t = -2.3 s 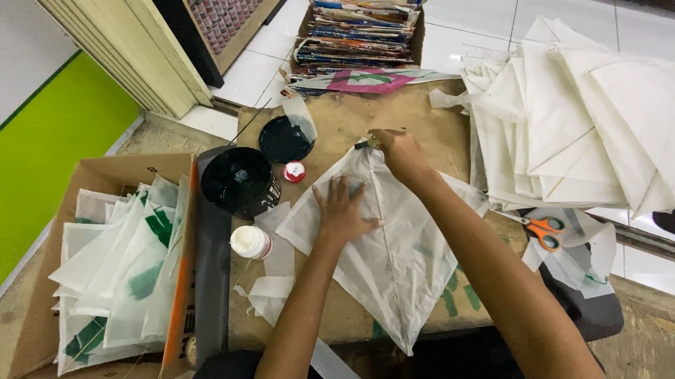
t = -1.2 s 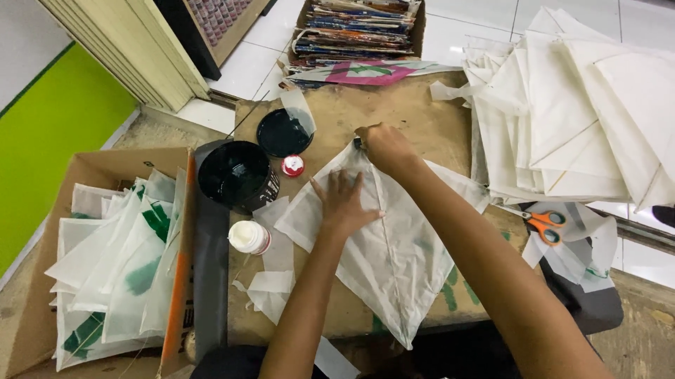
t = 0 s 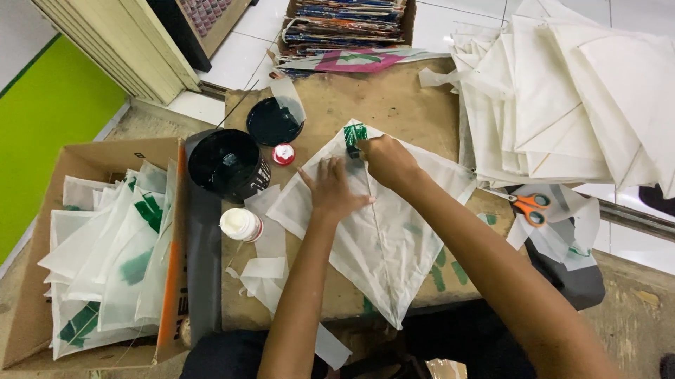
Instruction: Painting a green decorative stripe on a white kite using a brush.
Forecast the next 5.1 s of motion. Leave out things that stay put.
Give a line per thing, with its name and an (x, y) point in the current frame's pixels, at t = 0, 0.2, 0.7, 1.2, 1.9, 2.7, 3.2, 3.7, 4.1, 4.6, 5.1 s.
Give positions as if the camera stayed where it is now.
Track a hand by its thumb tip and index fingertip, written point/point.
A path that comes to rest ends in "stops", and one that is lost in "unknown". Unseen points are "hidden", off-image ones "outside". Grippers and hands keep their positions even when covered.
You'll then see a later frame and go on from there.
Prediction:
yellow-handled paintbrush: (360, 152) (363, 137) (363, 129) (362, 133) (360, 164) (367, 193) (376, 213) (373, 213) (375, 221) (385, 252) (390, 272)
left hand: (374, 199)/(343, 158) (373, 200)/(343, 159) (376, 200)/(345, 158) (375, 199)/(344, 158) (376, 198)/(346, 161) (336, 181)/(340, 159) (342, 180)/(341, 159) (353, 215)/(356, 198) (359, 220)/(360, 207) stops
right hand: (369, 157)/(360, 151) (369, 139)/(359, 126) (366, 128)/(355, 119) (370, 144)/(359, 140) (369, 169)/(363, 163) (378, 200)/(370, 200) (389, 222)/(376, 222) (385, 219)/(374, 220) (388, 228)/(380, 230) (397, 267)/(384, 268) (402, 292)/(385, 286)

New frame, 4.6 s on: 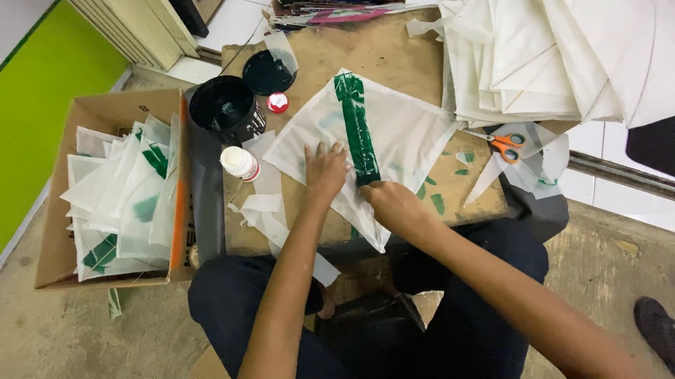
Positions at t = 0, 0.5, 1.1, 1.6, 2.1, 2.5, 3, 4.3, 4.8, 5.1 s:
yellow-handled paintbrush: (368, 185) (372, 202) (367, 206) (373, 221) (380, 274) (392, 220) (363, 166) (377, 244) (383, 228) (376, 243)
left hand: (349, 163)/(347, 149) (349, 164)/(348, 149) (354, 190)/(355, 179) (356, 192)/(356, 178) (355, 190)/(356, 176) (350, 182)/(354, 172) (343, 178)/(347, 166) stops
right hand: (379, 198)/(367, 200) (382, 218)/(368, 215) (379, 212)/(367, 213) (381, 237)/(373, 236) (387, 289)/(376, 276) (402, 236)/(389, 225) (370, 171)/(360, 165) (390, 266)/(375, 256) (391, 245)/(379, 237) (385, 263)/(372, 254)

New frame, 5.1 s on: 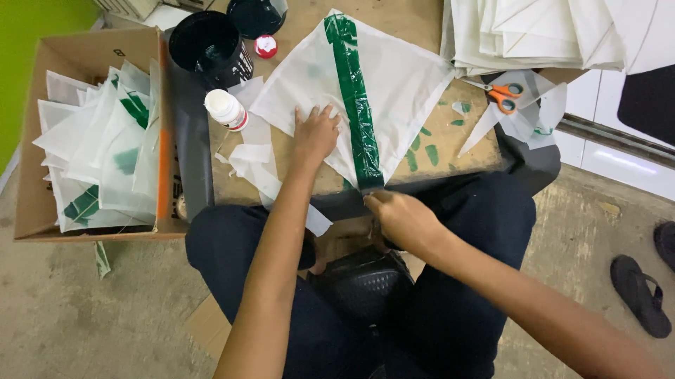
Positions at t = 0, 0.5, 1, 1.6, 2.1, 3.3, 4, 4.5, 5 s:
yellow-handled paintbrush: (371, 192) (384, 141) (366, 24) (356, 37) (356, 41) (338, 31) (341, 45) (355, 32) (353, 50)
left hand: (336, 127)/(342, 117) (334, 116)/(338, 112) (332, 66)/(326, 54) (338, 75)/(322, 51) (338, 78)/(322, 54) (340, 72)/(322, 51) (339, 73)/(322, 51) (331, 74)/(321, 52) (332, 76)/(322, 52)
right hand: (380, 211)/(367, 203) (392, 150)/(383, 144) (371, 27)/(364, 12) (362, 35)/(358, 25) (362, 36)/(357, 29) (352, 38)/(345, 39) (356, 50)/(346, 59) (358, 33)/(353, 29) (362, 50)/(356, 47)

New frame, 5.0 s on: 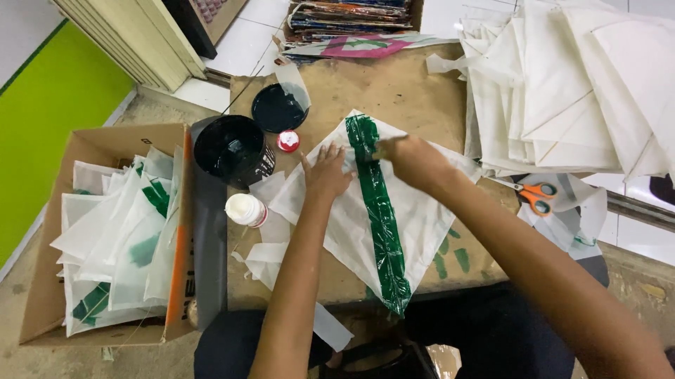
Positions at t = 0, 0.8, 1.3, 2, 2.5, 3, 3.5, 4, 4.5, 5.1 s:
yellow-handled paintbrush: (378, 154) (376, 177) (385, 214) (388, 257) (413, 228) (310, 116) (286, 121) (291, 127) stops
left hand: (354, 171)/(344, 146) (354, 172)/(344, 146) (356, 171)/(348, 145) (361, 212)/(358, 191) (343, 190)/(345, 175) (275, 146)/(276, 133) (258, 144)/(259, 131) (292, 146)/(292, 131) (337, 174)/(333, 159) (315, 161)/(285, 126)
right hand: (387, 155)/(380, 151) (390, 189)/(380, 186) (400, 228)/(386, 223) (398, 277)/(388, 273) (425, 233)/(414, 208) (327, 123)/(316, 104) (302, 143)/(283, 111) (384, 150)/(385, 122) (421, 161)/(427, 126) (420, 130)/(423, 122)

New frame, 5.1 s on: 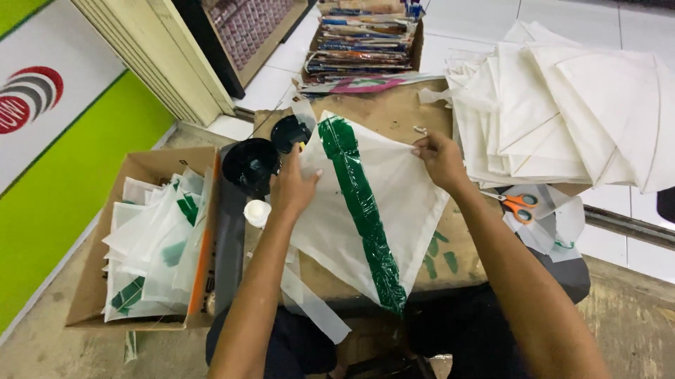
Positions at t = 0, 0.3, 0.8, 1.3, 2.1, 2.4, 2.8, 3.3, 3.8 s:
white diamond kite: (361, 203) (349, 195) (248, 178) (78, 200) (35, 244) (102, 251) (147, 249) (171, 255) (179, 249)
left hand: (320, 172)/(297, 145) (294, 159)/(282, 145) (174, 167)/(159, 158) outside (10, 254)/outside (76, 240)/(65, 235) (128, 237)/(114, 220) (148, 272)/(149, 252) (161, 258)/(158, 237)
right hand: (411, 148)/(413, 142) (411, 128)/(414, 109) (217, 272)/(193, 261) (132, 300)/(96, 280) (123, 321)/(91, 293) (160, 284)/(146, 262) (174, 250)/(167, 228) (175, 253)/(164, 234) (181, 248)/(172, 232)

